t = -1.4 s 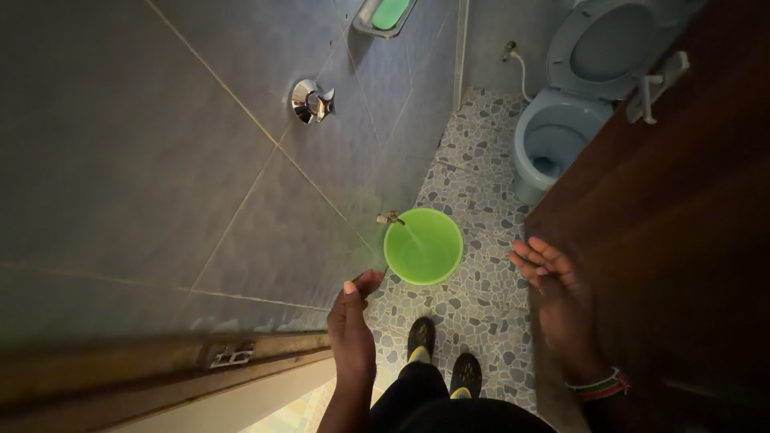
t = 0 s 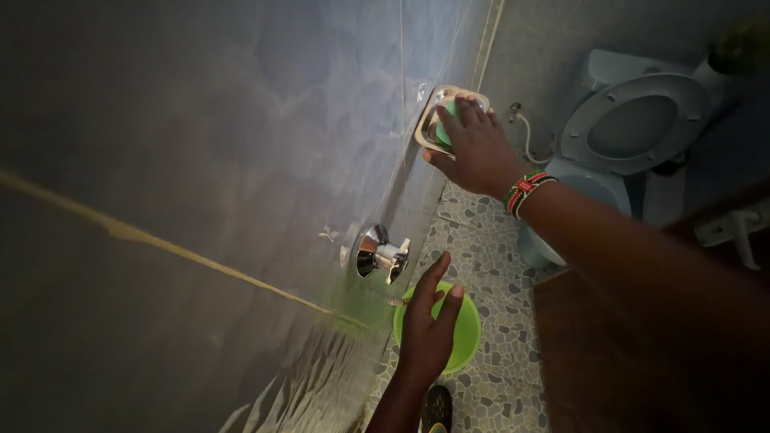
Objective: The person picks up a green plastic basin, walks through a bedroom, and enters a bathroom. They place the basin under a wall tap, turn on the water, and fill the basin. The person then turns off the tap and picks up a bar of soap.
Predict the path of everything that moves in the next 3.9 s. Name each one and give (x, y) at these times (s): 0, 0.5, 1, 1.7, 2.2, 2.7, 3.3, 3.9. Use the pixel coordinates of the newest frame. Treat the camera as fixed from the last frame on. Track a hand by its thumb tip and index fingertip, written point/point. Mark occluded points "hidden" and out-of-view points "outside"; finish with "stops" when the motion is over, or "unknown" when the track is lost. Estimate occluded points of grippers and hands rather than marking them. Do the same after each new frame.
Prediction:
green soap bar: (446, 124) (471, 183) (488, 305) hidden hidden (438, 328) stops
left hand: (460, 289)/(445, 254) (442, 295)/(436, 269) (430, 322)/(427, 312) (425, 340)/(422, 333) (412, 325)/(407, 319) (402, 326)/(401, 324) (408, 338)/(401, 335) (408, 327)/(395, 323)
right hand: (425, 157)/(441, 104) (467, 191)/(457, 167) (488, 300)/(491, 286) (452, 334)/(451, 319) (410, 307)/(415, 309) (414, 299)/(409, 305) (455, 328)/(460, 316) (476, 335)/(481, 317)

